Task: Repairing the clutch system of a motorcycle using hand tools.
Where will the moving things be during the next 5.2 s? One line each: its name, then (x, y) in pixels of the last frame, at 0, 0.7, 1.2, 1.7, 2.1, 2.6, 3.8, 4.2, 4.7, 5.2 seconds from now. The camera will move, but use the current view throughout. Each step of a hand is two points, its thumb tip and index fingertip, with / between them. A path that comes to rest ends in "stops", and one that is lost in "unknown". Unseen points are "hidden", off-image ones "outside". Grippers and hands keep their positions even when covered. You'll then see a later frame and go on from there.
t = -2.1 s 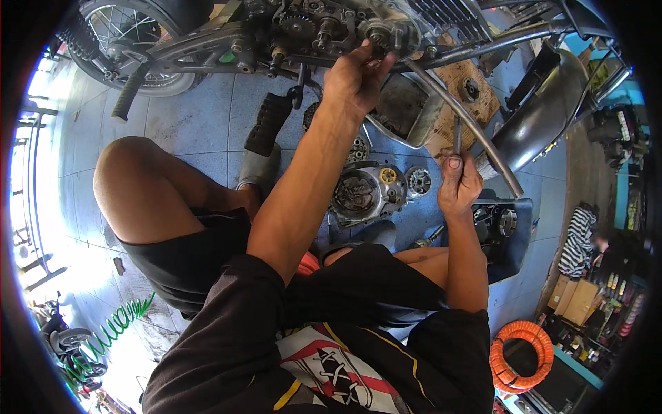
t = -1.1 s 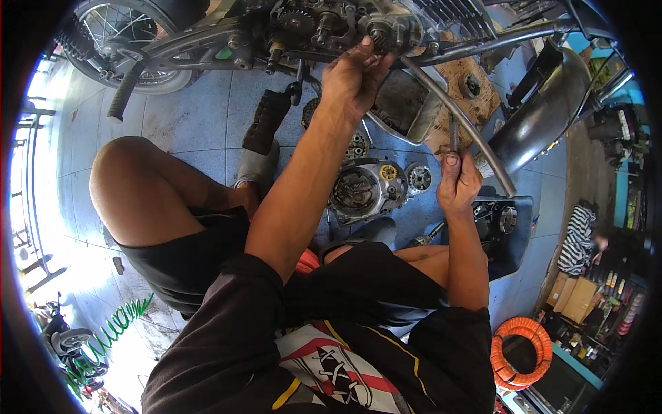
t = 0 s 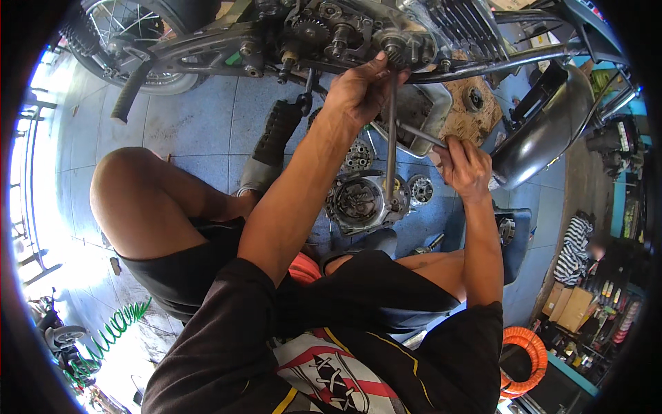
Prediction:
metal T-handle socket wrench: (409, 129) (409, 141) (408, 133) (410, 139) (410, 136) (415, 126) (408, 154) (408, 154) (401, 131) (398, 143)

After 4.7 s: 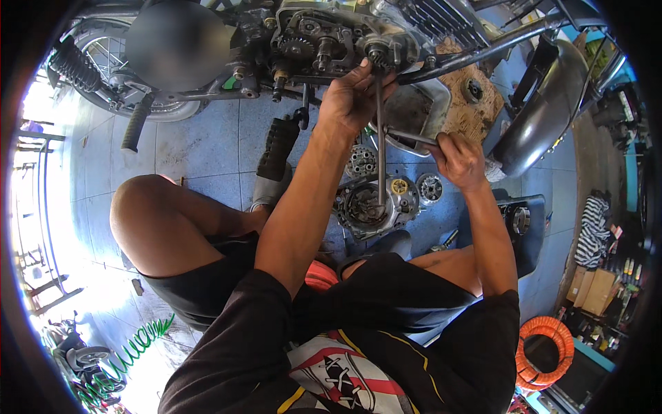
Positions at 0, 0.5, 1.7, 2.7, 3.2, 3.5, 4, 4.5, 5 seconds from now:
metal T-handle socket wrench: (397, 132) (396, 145) (407, 136) (539, 142) (516, 133) (493, 140) (439, 125) (410, 139) (402, 131)
left hand: (364, 59)/(375, 64) (365, 60)/(377, 64) (360, 62)/(370, 62) (358, 66)/(368, 67) (359, 84)/(370, 55) (364, 81)/(377, 63) (343, 64)/(373, 44) (361, 78)/(382, 54) (363, 74)/(383, 52)
right hand: (425, 150)/(439, 142) (425, 151)/(438, 142) (430, 147)/(445, 141) (519, 168)/(511, 166) (508, 182)/(481, 197) (478, 185)/(452, 189) (410, 162)/(399, 147) (381, 162)/(379, 148) (368, 147)/(379, 135)

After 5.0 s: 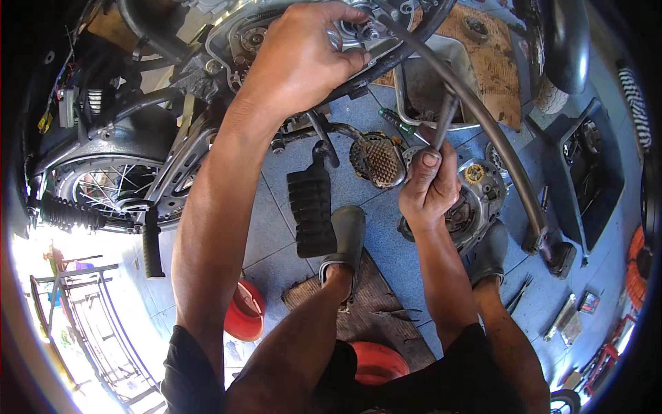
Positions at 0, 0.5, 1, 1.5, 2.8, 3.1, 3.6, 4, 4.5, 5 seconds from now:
metal T-handle socket wrench: (450, 106) (445, 115) (442, 104) (443, 108) (432, 102) (487, 195) (448, 220) (429, 220) (435, 214) (444, 208)
left hand: (360, 60)/(365, 20) (363, 56)/(368, 14) (363, 57)/(371, 12) (363, 59)/(372, 15) (361, 61)/(358, 19) (337, 59)/(335, 15) (383, 48)/(368, 9) (387, 51)/(356, 20) (375, 58)/(373, 19) (377, 48)/(357, 18)
right hand: (422, 149)/(427, 126) (424, 153)/(424, 129) (428, 148)/(424, 126) (429, 152)/(424, 132) (428, 151)/(423, 131) (450, 219)/(436, 195) (428, 241)/(416, 227) (414, 241)/(405, 226) (417, 236)/(408, 221) (423, 232)/(413, 214)

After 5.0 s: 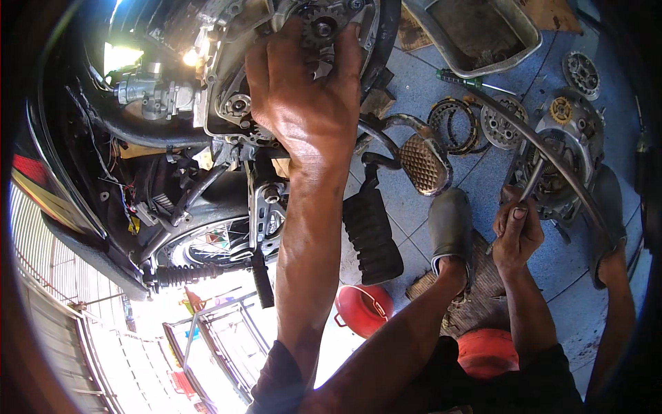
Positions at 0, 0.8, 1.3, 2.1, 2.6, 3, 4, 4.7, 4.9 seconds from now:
metal T-handle socket wrench: (538, 171) (546, 138) (520, 105) (465, 117) (476, 124) (471, 150) (475, 122) stops
right hand: (518, 209)/(507, 187) (510, 190)/(493, 150) (491, 171)/(474, 127) (461, 140)/(456, 121) (463, 152)/(457, 132) (452, 160)/(454, 137) (459, 137)/(453, 120) (452, 134)/(453, 117) (452, 130)/(455, 116)

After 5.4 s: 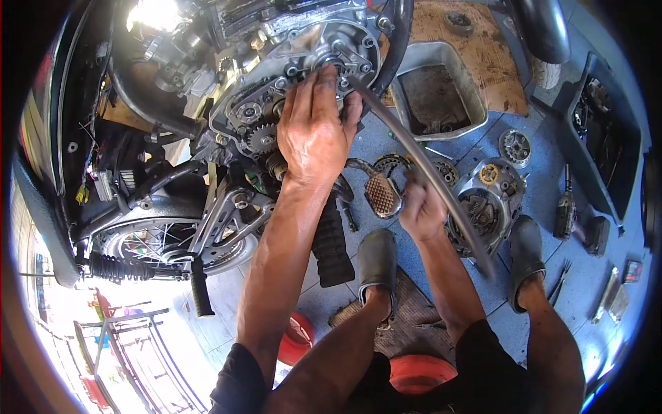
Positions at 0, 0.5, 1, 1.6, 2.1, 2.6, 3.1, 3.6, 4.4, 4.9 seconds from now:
metal T-handle socket wrench: (418, 160) (416, 151) (429, 180) (416, 157) (415, 163) (418, 154) (414, 175) (438, 159) (412, 155) (422, 156)
left hand: (353, 97)/(330, 67) (351, 97)/(332, 67) (332, 94)/(337, 72) (327, 90)/(325, 80) (326, 90)/(325, 79) (332, 98)/(322, 83) (319, 104)/(311, 80) (332, 100)/(319, 82) (351, 100)/(325, 77) (349, 98)/(326, 75)
right hand: (409, 180)/(409, 168) (408, 172)/(410, 162) (413, 192)/(410, 182) (407, 174)/(408, 169) (409, 183)/(410, 176) (412, 173)/(412, 169) (407, 176)/(408, 169) (416, 184)/(420, 172) stops

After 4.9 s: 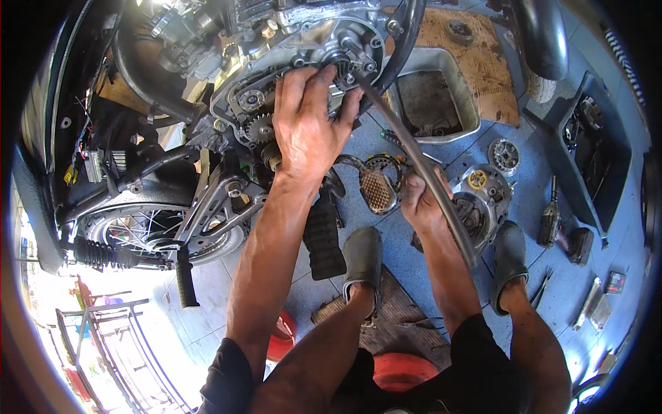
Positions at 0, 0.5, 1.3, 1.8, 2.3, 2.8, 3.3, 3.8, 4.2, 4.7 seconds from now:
metal T-handle socket wrench: (416, 157) (427, 165) (428, 151) (405, 144) (392, 158) (422, 161) (602, 166) (524, 196) stops
left hand: (351, 95)/(332, 70) (351, 97)/(332, 74) (348, 91)/(334, 73) (345, 91)/(335, 72) (352, 92)/(327, 73) (344, 93)/(326, 69) (344, 87)/(320, 73) (309, 101)/(286, 87) (286, 113)/(258, 97) (305, 151)/(277, 132)
right hand: (401, 172)/(408, 169) (404, 172)/(411, 171) (407, 165)/(410, 162) (400, 162)/(403, 162) (393, 168)/(400, 169) (416, 167)/(422, 170) (601, 192)/(603, 190) (530, 229)/(534, 228) (569, 183)/(570, 190) (585, 179)/(588, 182)

